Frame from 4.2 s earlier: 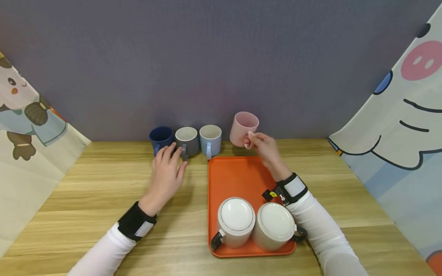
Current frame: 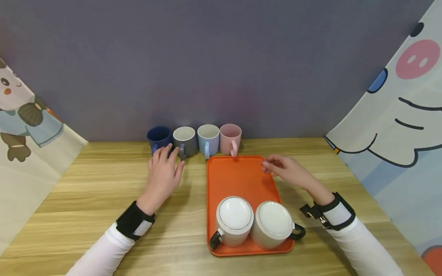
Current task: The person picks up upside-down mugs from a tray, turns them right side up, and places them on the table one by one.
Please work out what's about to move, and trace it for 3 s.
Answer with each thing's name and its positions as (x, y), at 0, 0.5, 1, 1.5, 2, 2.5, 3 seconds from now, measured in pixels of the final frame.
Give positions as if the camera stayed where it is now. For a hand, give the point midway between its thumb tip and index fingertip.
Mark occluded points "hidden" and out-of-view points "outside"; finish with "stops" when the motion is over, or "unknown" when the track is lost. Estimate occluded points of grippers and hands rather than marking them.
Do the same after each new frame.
left hand: (181, 156) (191, 157) (201, 156) (212, 155) stops
right hand: (265, 166) (278, 183) (291, 209) (299, 233) (301, 237) (298, 232) (298, 226)

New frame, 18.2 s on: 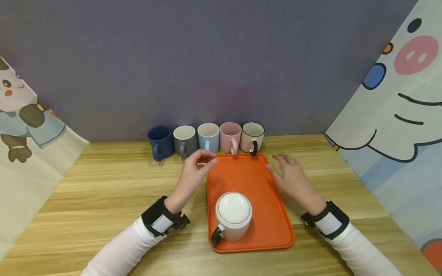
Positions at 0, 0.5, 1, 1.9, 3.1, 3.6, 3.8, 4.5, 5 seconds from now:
white ribbed mug with black handle: (233, 217) (233, 217) (233, 217) (233, 217) (234, 216) (233, 213) (231, 208) (223, 182) (219, 163)
left hand: (217, 158) (216, 176) (213, 190) (219, 227) (222, 239) (222, 232) (220, 225) (215, 198) (213, 178)
right hand: (273, 161) (267, 161) (259, 160) (247, 157) (241, 157) (242, 156) (243, 155) (245, 151) (246, 150)

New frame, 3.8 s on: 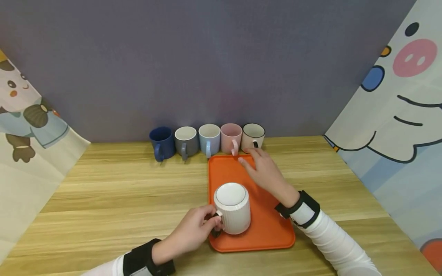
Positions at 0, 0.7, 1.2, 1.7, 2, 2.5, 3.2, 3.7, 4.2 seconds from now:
white ribbed mug with black handle: (233, 208) (225, 182) (220, 163) (221, 152) (221, 147) (222, 140) (228, 135) stops
left hand: (222, 224) (216, 197) (214, 178) (216, 166) (217, 162) (220, 155) (226, 151) stops
right hand: (244, 155) (246, 151) (247, 150) (246, 153) (242, 156) (239, 167) (236, 159) (232, 156) (233, 154)

